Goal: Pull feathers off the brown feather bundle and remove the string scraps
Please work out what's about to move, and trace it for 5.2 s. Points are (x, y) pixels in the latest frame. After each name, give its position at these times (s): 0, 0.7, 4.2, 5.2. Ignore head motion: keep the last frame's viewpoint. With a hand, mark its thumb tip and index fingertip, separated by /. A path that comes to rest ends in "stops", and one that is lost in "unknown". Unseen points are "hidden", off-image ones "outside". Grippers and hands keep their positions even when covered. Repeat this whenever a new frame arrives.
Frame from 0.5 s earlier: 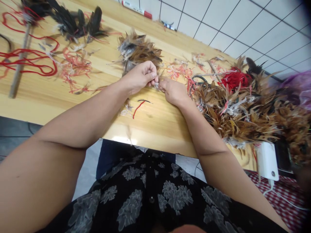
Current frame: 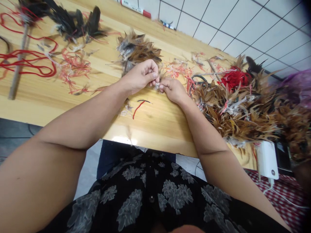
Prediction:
left hand: (165, 75)/(154, 73) (169, 64)/(152, 67) (172, 58)/(169, 60) (130, 71)/(137, 73)
right hand: (158, 87)/(158, 93) (165, 81)/(163, 87) (161, 81)/(156, 80) (164, 82)/(163, 84)

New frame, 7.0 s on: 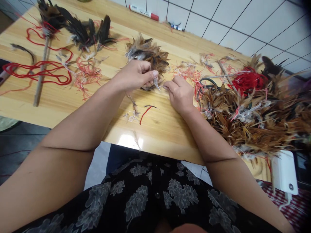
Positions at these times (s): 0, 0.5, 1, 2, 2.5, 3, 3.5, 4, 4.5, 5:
small tuft of brown feathers: (155, 80) (161, 81) (168, 80) (160, 80) (159, 81) (167, 75) (168, 74) (166, 76) (165, 76) (169, 72)
left hand: (163, 77)/(152, 81) (163, 86)/(156, 82) (164, 90)/(159, 89) unknown
right hand: (166, 84)/(162, 87) (169, 80)/(165, 77) (159, 80)/(162, 85) (154, 87)/(159, 87) (150, 90)/(159, 94) (157, 80)/(165, 90) (158, 78)/(165, 89) (156, 80)/(163, 90) (154, 80)/(163, 90) (160, 77)/(165, 88)

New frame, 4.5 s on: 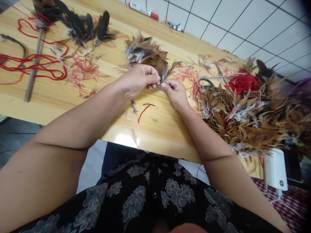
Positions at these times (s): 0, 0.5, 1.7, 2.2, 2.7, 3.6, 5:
small tuft of brown feathers: (164, 74) (168, 71) (173, 69) (171, 70) (164, 74) (163, 73) (166, 71)
single dark slender feather: (154, 87) (153, 88) (160, 84) (156, 72) hidden hidden hidden
left hand: (165, 81)/(155, 81) (155, 77)/(156, 77) (155, 91)/(152, 91) (160, 75)/(151, 77) (162, 81)/(155, 81) (165, 87)/(155, 83) (116, 68)/(119, 69)
right hand: (153, 78)/(162, 89) (160, 76)/(164, 87) (165, 72)/(165, 83) (161, 73)/(164, 85) (153, 80)/(162, 89) (152, 85)/(162, 92) (159, 81)/(163, 88)

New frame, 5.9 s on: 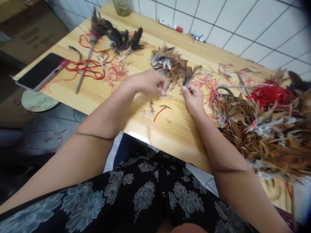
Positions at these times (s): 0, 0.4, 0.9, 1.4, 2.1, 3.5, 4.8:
small tuft of brown feathers: (188, 76) (189, 76) (189, 76) (184, 80) (189, 77) (182, 80) (186, 78)
left hand: (160, 94)/(162, 93) (161, 91)/(165, 94) (178, 85)/(171, 83) (181, 86)/(174, 85) (162, 77)/(162, 77) (176, 91)/(173, 88) (171, 84)/(168, 82)
right hand: (179, 82)/(180, 92) (181, 84)/(181, 91) (177, 81)/(180, 91) (172, 85)/(177, 95) (179, 80)/(179, 91) (172, 87)/(177, 96) (178, 83)/(179, 93)

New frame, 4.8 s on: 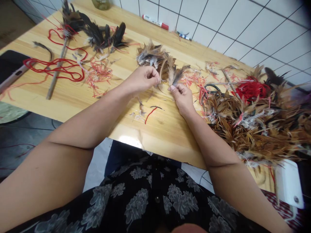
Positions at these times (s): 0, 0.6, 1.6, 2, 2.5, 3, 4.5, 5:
small tuft of brown feathers: (175, 76) (173, 80) (165, 79) (167, 78) (179, 72) (178, 74) (177, 74) (171, 77)
left hand: (160, 83)/(157, 81) (166, 91)/(164, 88) (171, 87)/(161, 87) (174, 89)/(161, 87) (147, 79)/(150, 79) (156, 78)/(152, 77) (157, 87)/(155, 84) (167, 88)/(160, 86)
right hand: (166, 81)/(168, 92) (159, 86)/(169, 95) (158, 91)/(162, 95) (159, 89)/(166, 95) (168, 79)/(171, 89) (168, 80)/(170, 91) (168, 80)/(170, 90) (162, 83)/(171, 95)

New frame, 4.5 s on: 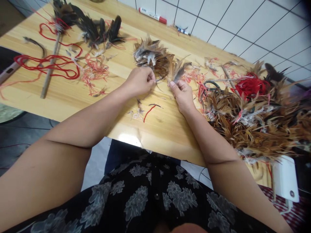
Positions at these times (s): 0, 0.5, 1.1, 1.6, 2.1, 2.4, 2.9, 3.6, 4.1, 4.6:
small tuft of brown feathers: (176, 71) (170, 74) (179, 70) (178, 70) (174, 73) (171, 75) (170, 75) (172, 75) (172, 74) (170, 75)
left hand: (155, 85)/(153, 82) (165, 86)/(159, 84) (147, 74)/(149, 74) (146, 75)/(147, 77) (160, 77)/(156, 73) (161, 79)/(159, 73) (168, 78)/(162, 73) (171, 81)/(161, 79) (168, 85)/(162, 79) (162, 82)/(159, 74)
right hand: (166, 77)/(169, 88) (160, 81)/(169, 93) (167, 75)/(170, 86) (169, 76)/(170, 86) (165, 79)/(169, 89) (160, 81)/(168, 92) (156, 82)/(168, 92) (158, 80)/(166, 90) stops

